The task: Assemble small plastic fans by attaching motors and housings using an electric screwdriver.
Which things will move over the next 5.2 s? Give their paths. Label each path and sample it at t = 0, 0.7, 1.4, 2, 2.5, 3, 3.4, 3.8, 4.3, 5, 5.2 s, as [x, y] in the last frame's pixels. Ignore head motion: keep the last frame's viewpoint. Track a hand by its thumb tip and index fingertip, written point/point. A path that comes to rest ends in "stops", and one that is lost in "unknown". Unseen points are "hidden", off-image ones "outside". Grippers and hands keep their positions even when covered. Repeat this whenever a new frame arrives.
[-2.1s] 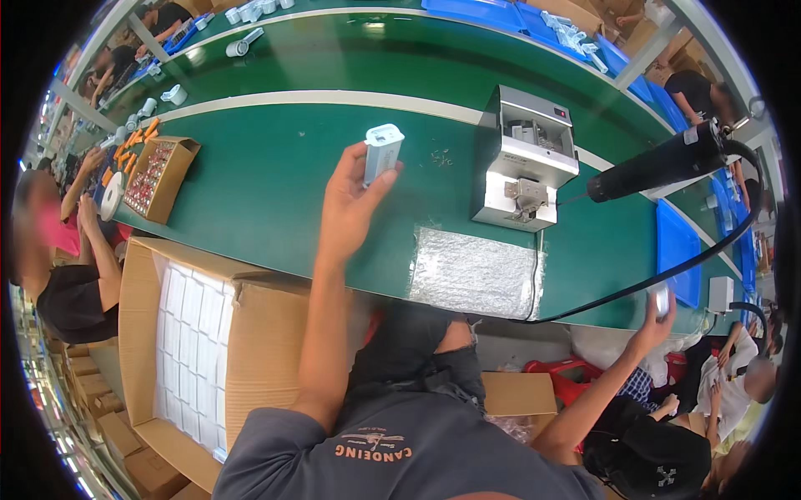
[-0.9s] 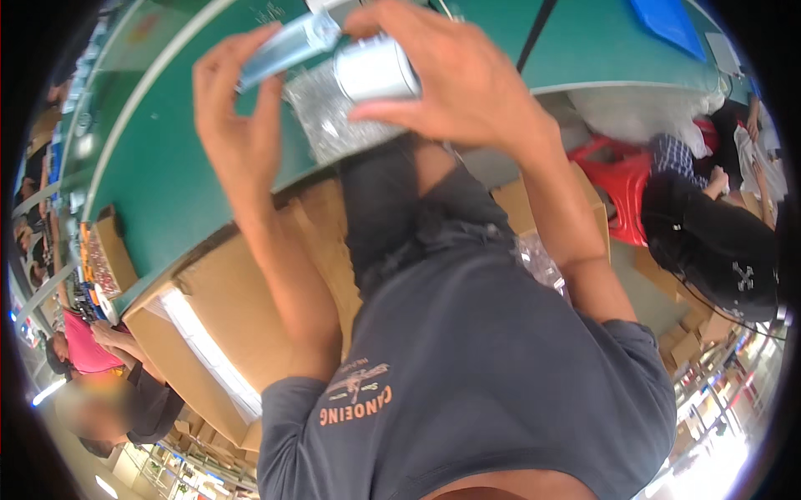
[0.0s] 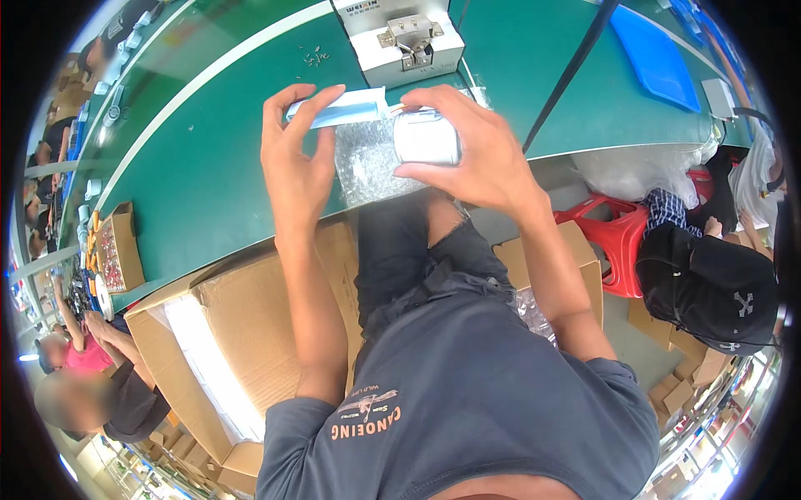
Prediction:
light blue fan handle: [338, 109] [335, 97] [378, 101] [442, 84] [441, 104] [434, 98] [400, 84] [383, 84] [386, 91] [386, 83] [386, 92]
light blue round fan head: [425, 137] [388, 131] [400, 134] [411, 129] [413, 130] [411, 135] [403, 129] [395, 125] stops
left hand: [326, 125]/[339, 89] [326, 123]/[342, 80] [404, 110]/[368, 78] [430, 131]/[414, 91] [432, 149]/[412, 95] [428, 151]/[409, 100] [418, 140]/[391, 92] [410, 138]/[383, 97] stops
right hand: [405, 170]/[407, 107] [393, 159]/[372, 68] [395, 148]/[418, 88] [433, 106]/[437, 58] [443, 124]/[432, 83] [451, 114]/[444, 48] unknown

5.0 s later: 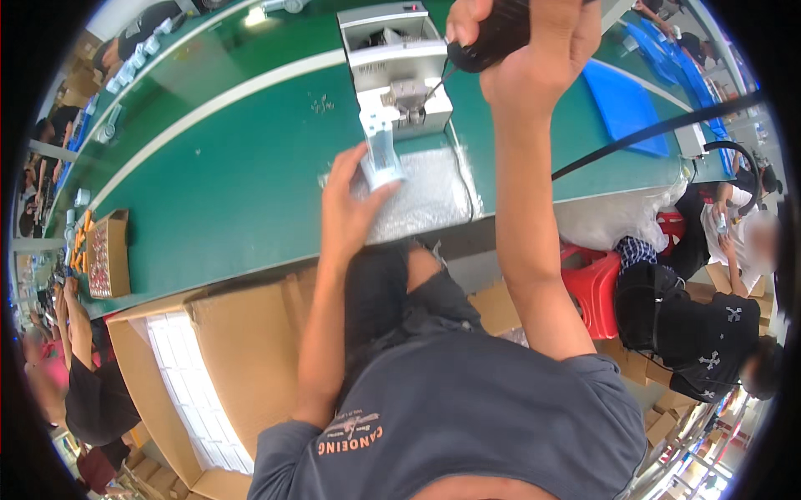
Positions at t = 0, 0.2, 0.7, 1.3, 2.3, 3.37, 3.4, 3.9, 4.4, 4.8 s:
black electric screwdriver: [498, 27] outside [542, 21] [443, 35] [548, 4] [452, 37] [459, 42] [436, 65] [425, 71] [529, 34]

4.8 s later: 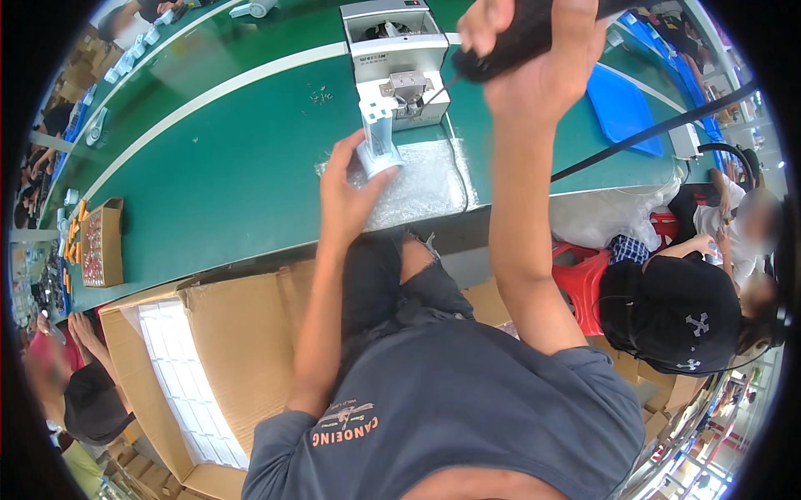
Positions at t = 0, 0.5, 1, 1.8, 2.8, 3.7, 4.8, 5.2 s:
black electric screwdriver: [526, 30] [451, 23] [439, 29] [439, 62] [438, 63] [637, 10] [453, 25] [451, 37]

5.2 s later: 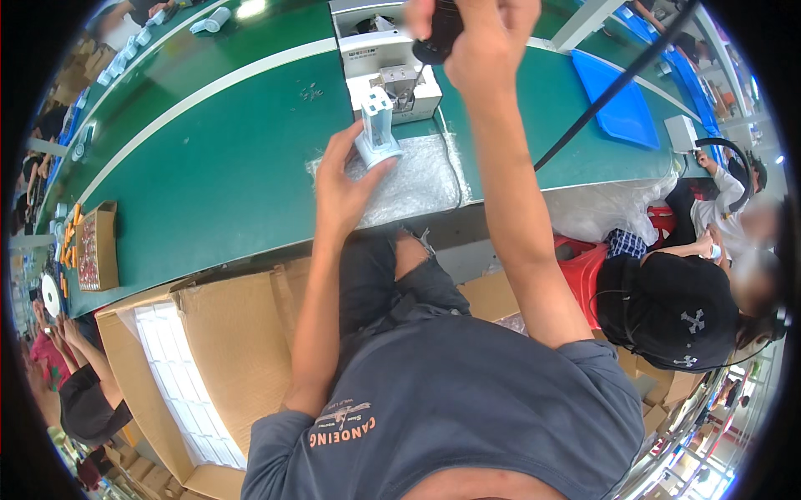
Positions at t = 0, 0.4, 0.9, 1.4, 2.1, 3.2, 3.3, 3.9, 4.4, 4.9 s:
light blue fan handle: [377, 117] [371, 121] [399, 105] [383, 113] [372, 116] [351, 122] [348, 124] [203, 67] [166, 68] [166, 68]
light blue round fan head: [378, 151] [371, 156] [399, 139] [379, 149] [374, 152] [354, 155] [353, 159] [235, 65] [193, 47] [193, 47]
black electric screwdriver: [443, 27] [445, 46] [448, 0] [539, 18] [440, 8] outside outside [548, 30] outside outside
left hand: [392, 163]/[368, 123] [396, 161]/[369, 120] [390, 163]/[367, 126] [397, 163]/[376, 123] [392, 170]/[369, 123] [394, 167]/[372, 123] [399, 167]/[375, 124] [246, 48]/[253, 56] [266, 120]/[259, 108] [299, 173]/[299, 161]
right hand: outside outside [374, 18]/outside [587, 41]/outside outside outside outside [603, 54]/outside outside outside

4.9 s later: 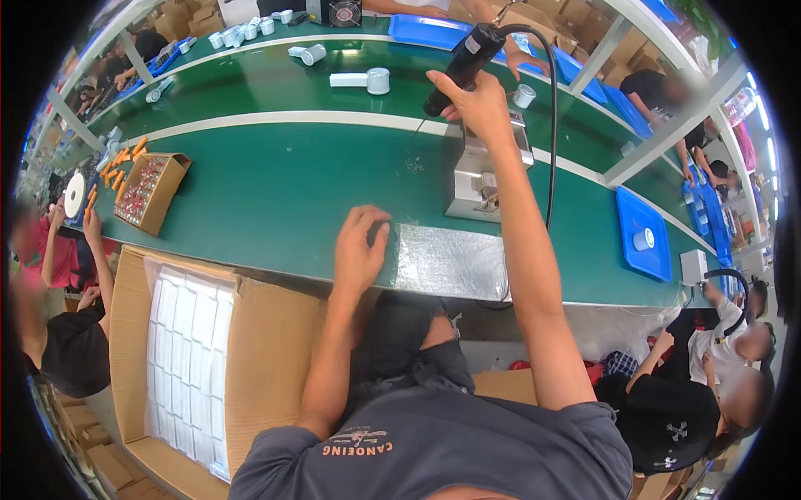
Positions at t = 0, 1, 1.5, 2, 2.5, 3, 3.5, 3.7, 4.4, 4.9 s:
black electric screwdriver: [464, 66] [482, 96] [500, 96] [570, 95] [638, 137] [615, 121] [618, 124] [632, 131] [622, 113] [457, 87]
left hand: [383, 227]/[386, 217] [390, 201]/[379, 176] [395, 187]/[385, 160] [393, 189]/[384, 165] [390, 188]/[384, 166] [391, 186]/[388, 168] [510, 162]/[520, 139] [516, 161]/[519, 141] [499, 166]/[503, 143] [403, 153]/[406, 147]
right hand: [428, 72]/[446, 83] [441, 106]/[456, 114] [457, 102]/[463, 112] [527, 82]/[522, 89] [614, 115]/[607, 121] [586, 108]/[585, 122] [590, 108]/[590, 123] [607, 113]/[605, 125] [589, 85]/[583, 82] [426, 87]/[443, 98]

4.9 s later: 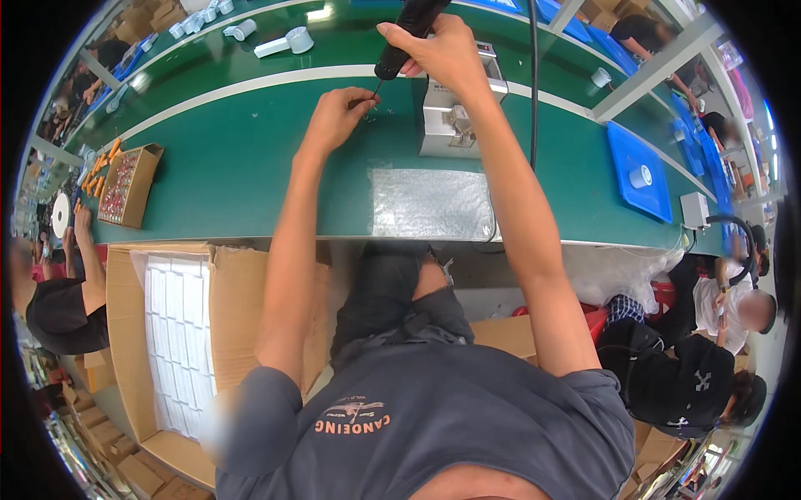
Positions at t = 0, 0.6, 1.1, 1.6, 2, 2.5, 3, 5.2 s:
black electric screwdriver: [413, 25] [430, 31] [414, 36] [433, 29] [458, 20] [537, 9] [620, 53] hidden
left hand: [370, 101]/[373, 96] [393, 97]/[396, 92] [376, 108]/[378, 105] [354, 131]/[368, 97] [359, 126]/[371, 87] [361, 72]/[371, 39] [437, 63]/[461, 33] [366, 73]/[368, 75]
right hand: [378, 28]/[402, 38] [399, 32]/[426, 45] [387, 29]/[405, 45] [397, 29]/[420, 42] [430, 8]/[441, 28] outside/[500, 8] [586, 35]/[583, 46] [506, 73]/[498, 64]

